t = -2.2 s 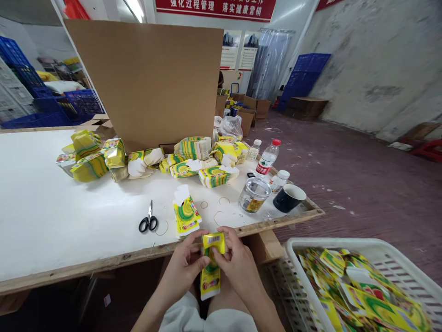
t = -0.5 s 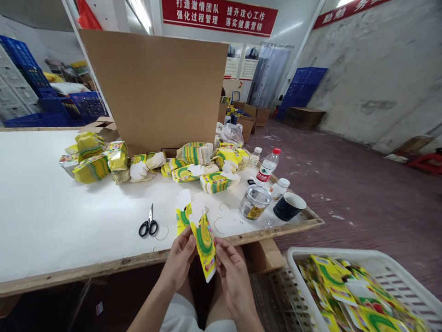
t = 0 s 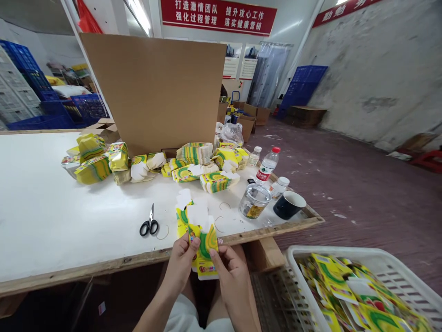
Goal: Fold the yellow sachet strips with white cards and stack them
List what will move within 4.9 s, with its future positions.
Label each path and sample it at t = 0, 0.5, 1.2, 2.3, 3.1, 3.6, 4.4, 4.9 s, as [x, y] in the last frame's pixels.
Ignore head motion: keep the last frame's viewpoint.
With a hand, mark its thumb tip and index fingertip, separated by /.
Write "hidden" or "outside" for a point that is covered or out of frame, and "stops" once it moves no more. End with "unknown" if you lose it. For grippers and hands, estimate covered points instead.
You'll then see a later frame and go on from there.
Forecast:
yellow printed carton: [205, 249] [215, 271] [216, 268] [221, 274] hidden hidden hidden hidden
yellow printed carton: hidden [188, 216] [188, 216] [188, 216] [204, 225] [194, 222] [203, 239] [206, 245]
left hand: [201, 236]/[202, 229] [210, 263]/[210, 239] [213, 264]/[215, 237] [221, 267]/[223, 242] [191, 231]/[187, 213] [181, 224]/[173, 208] [198, 242]/[206, 228] [203, 238]/[202, 233]
right hand: [211, 249]/[209, 251] [227, 254]/[222, 245] [223, 253]/[221, 236] [226, 251]/[225, 246] [215, 223]/[216, 219] [209, 223]/[207, 224] [212, 242]/[210, 241] [212, 253]/[210, 255]

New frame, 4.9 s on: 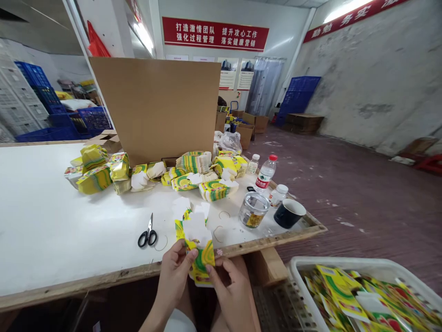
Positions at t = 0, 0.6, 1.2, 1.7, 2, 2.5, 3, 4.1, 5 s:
yellow printed carton: [202, 255] [214, 286] [212, 278] [211, 280] [218, 286] hidden hidden hidden hidden
yellow printed carton: hidden [193, 229] [193, 229] [193, 229] [193, 229] [201, 233] [205, 246] [215, 290] [216, 291]
left hand: [200, 248]/[199, 243] [212, 278]/[211, 246] [211, 273]/[215, 250] [213, 274]/[214, 244] [220, 278]/[219, 248] [197, 241]/[198, 226] [191, 239]/[192, 224] [213, 283]/[213, 253] [218, 286]/[221, 253]
right hand: [209, 264]/[208, 266] [226, 268]/[223, 256] [226, 265]/[220, 250] [215, 268]/[216, 247] [223, 264]/[221, 252] [217, 242]/[219, 243] [215, 244]/[217, 243] [227, 273]/[221, 263] [219, 273]/[220, 253]

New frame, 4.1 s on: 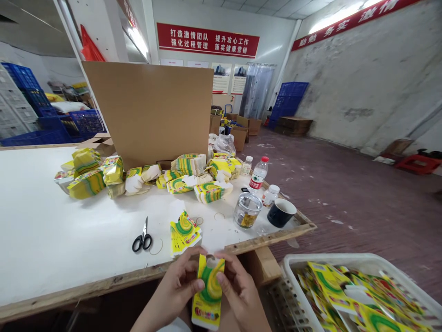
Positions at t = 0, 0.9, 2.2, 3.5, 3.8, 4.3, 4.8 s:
yellow printed carton: [185, 230] [185, 230] [196, 227] [195, 263] [196, 278] [201, 283] [201, 278]
left hand: [207, 283]/[207, 253] [212, 286]/[215, 253] [186, 244]/[190, 236] [193, 260]/[186, 234] [194, 273]/[194, 253] [201, 280]/[202, 249] [201, 275]/[205, 246]
right hand: [220, 272]/[216, 263] [214, 273]/[214, 254] [209, 229]/[208, 232] [209, 259]/[210, 241] [211, 265]/[208, 241] [220, 254]/[217, 249] unknown

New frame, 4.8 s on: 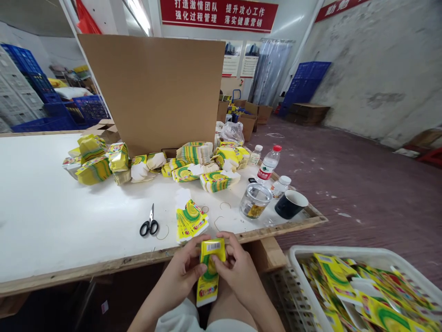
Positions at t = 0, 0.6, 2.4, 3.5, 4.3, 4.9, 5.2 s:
yellow printed carton: [210, 270] [359, 253] hidden hidden hidden hidden hidden
yellow printed carton: [191, 216] [192, 217] [211, 270] [212, 268] [320, 243] hidden hidden
yellow printed carton: hidden hidden hidden [192, 217] [193, 217] [194, 219] [203, 233]
left hand: [209, 264]/[212, 235] [197, 238]/[199, 225] [206, 262]/[206, 241] [214, 264]/[216, 235] [200, 239]/[201, 222] [191, 236]/[194, 221] [192, 233]/[194, 220]

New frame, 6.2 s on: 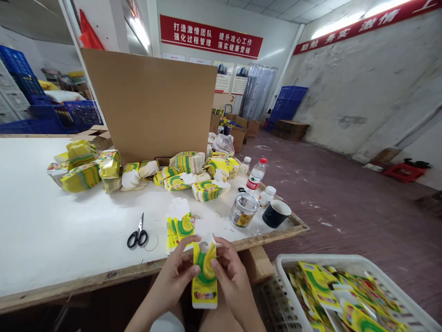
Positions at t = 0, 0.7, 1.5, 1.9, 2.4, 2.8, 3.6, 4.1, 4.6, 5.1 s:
yellow printed carton: [204, 274] [206, 278] [207, 283] [206, 279] hidden hidden hidden hidden hidden hidden
yellow printed carton: [182, 227] [182, 227] [182, 227] [182, 227] [187, 227] [190, 232] [197, 265] [205, 280] stops
left hand: [202, 265]/[200, 241] [205, 272]/[209, 248] [211, 276]/[215, 247] [210, 273]/[213, 243] [192, 243]/[193, 226] [189, 247]/[194, 233] [194, 249]/[198, 241] [202, 275]/[203, 245] [207, 275]/[209, 248] [208, 275]/[210, 244]

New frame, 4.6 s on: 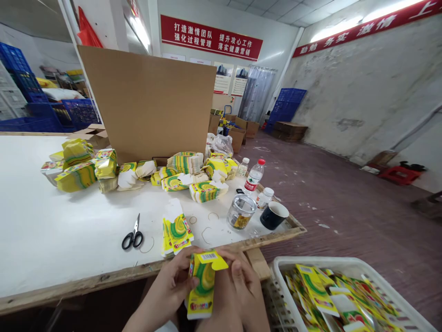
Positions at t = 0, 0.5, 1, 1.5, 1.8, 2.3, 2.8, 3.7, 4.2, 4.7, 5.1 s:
yellow printed carton: [204, 283] [201, 284] [210, 287] [340, 277] hidden hidden hidden hidden hidden hidden hidden
yellow printed carton: [178, 230] [178, 230] [178, 230] [177, 230] [174, 223] [199, 261] [196, 278] [207, 288] [213, 299] [209, 297] [210, 297]
left hand: [201, 278]/[204, 250] [202, 278]/[205, 246] [213, 282]/[217, 252] [187, 251]/[188, 229] [177, 241]/[185, 234] [189, 262]/[192, 238] [197, 272]/[205, 249] [199, 274]/[198, 243] [209, 294]/[208, 248] [207, 287]/[214, 258] [212, 289]/[217, 257]
right hand: [225, 261]/[216, 252] [207, 270]/[209, 249] [216, 267]/[216, 255] [306, 276]/[300, 277] [226, 243]/[219, 245] [212, 261]/[213, 250] [205, 273]/[203, 263] [218, 273]/[220, 247] [226, 270]/[220, 257] [212, 276]/[214, 260] [213, 281]/[214, 261]

